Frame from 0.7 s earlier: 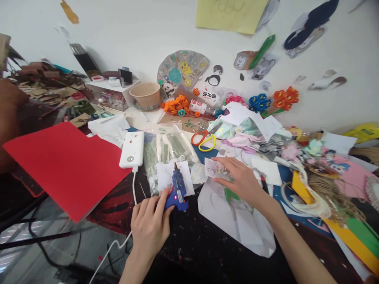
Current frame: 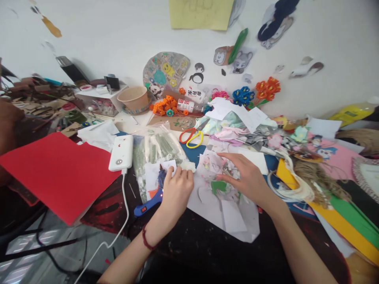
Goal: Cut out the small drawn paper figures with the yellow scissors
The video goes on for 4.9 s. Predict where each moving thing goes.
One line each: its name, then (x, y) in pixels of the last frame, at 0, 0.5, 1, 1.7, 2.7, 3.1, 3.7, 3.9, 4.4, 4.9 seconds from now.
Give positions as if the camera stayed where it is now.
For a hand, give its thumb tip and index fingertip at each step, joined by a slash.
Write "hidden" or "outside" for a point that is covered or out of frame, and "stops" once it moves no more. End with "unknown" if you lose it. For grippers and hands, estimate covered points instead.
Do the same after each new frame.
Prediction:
small white drawn paper figure: (188, 167) (199, 192) (203, 199) (200, 203) (203, 204) hidden hidden hidden hidden hidden
left hand: (186, 175)/(189, 176) (201, 208)/(206, 201) (195, 225)/(199, 212) (187, 226)/(194, 218) (209, 223)/(205, 199) (215, 226)/(208, 197) (210, 217)/(208, 197) (206, 217)/(206, 200) (198, 217)/(202, 204) (197, 213)/(198, 207)
right hand: (218, 176)/(218, 156) (223, 189)/(221, 167) (208, 207)/(203, 185) (203, 211)/(197, 191) (214, 207)/(205, 198) (227, 206)/(216, 196) (230, 209)/(219, 200) (235, 212)/(224, 202) (242, 218)/(233, 207) (253, 226)/(242, 214)

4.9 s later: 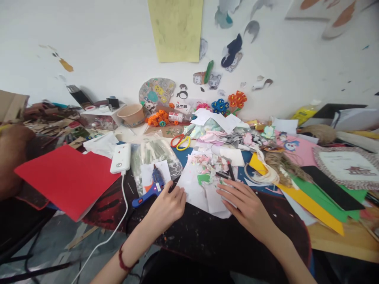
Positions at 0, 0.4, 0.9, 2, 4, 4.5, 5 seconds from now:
small white drawn paper figure: hidden hidden (235, 137) (229, 142) (224, 140) (221, 141) (220, 140)
left hand: (183, 198)/(185, 194) (184, 178)/(188, 177) (233, 141)/(231, 132) (229, 140)/(228, 137) (224, 141)/(222, 137) stops
right hand: (225, 200)/(216, 192) (223, 179)/(216, 178) (239, 135)/(234, 133) (229, 147)/(228, 146) unknown

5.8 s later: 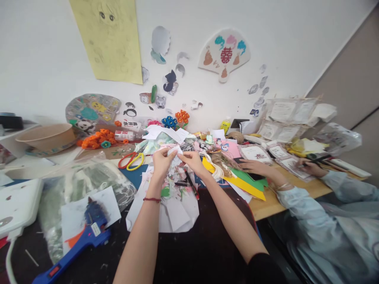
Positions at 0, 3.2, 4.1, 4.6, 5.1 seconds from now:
small white drawn paper figure: (175, 151) (175, 154) (176, 151) (183, 153) (184, 153)
left hand: (176, 150)/(174, 147) (178, 150)/(175, 147) (177, 150)/(174, 147) (183, 156)/(180, 152) (182, 155)/(180, 152)

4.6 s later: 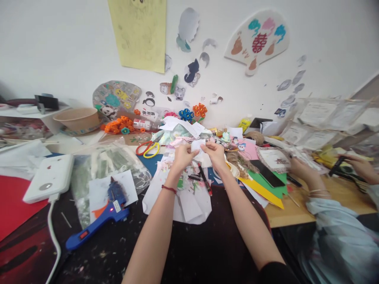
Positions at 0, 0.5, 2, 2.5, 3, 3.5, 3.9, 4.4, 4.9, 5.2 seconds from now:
small white drawn paper figure: (198, 147) (200, 147) (192, 147) (192, 147) (194, 145) (195, 141) (196, 139) stops
left hand: (198, 150)/(196, 146) (198, 149)/(195, 145) (193, 142)/(190, 139) (193, 143)/(191, 139) (193, 137)/(192, 145) (184, 129)/(190, 141) (182, 130)/(183, 135) (183, 130)/(179, 137) (172, 132)/(174, 142) (150, 152)/(169, 157)
right hand: (202, 144)/(201, 141) (203, 143)/(201, 140) (192, 155)/(196, 158) (194, 152)/(195, 156) (198, 149)/(197, 152) (200, 146)/(199, 153) (201, 146)/(201, 155) stops

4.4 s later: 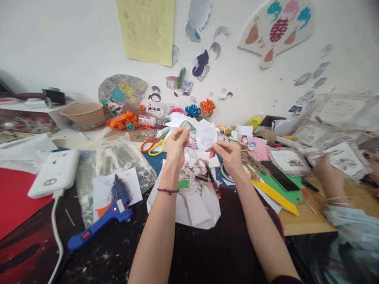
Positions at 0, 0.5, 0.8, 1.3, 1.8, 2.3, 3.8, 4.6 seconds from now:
small white drawn paper figure: (206, 136) (205, 137) (207, 136) (208, 135) (201, 135) (202, 139) (207, 148) (206, 149)
left hand: (192, 127)/(187, 134) (181, 128)/(182, 139) (156, 151)/(176, 156) (202, 134)/(199, 137) (197, 129)/(193, 142) (199, 132)/(195, 143) (205, 140)/(206, 142) (201, 138)/(202, 144)
right hand: (212, 144)/(212, 154) (213, 144)/(210, 152) (213, 144)/(212, 153) (213, 144)/(211, 151) (248, 159)/(225, 165) (254, 164)/(228, 168) (214, 143)/(212, 142) (215, 142)/(214, 142)

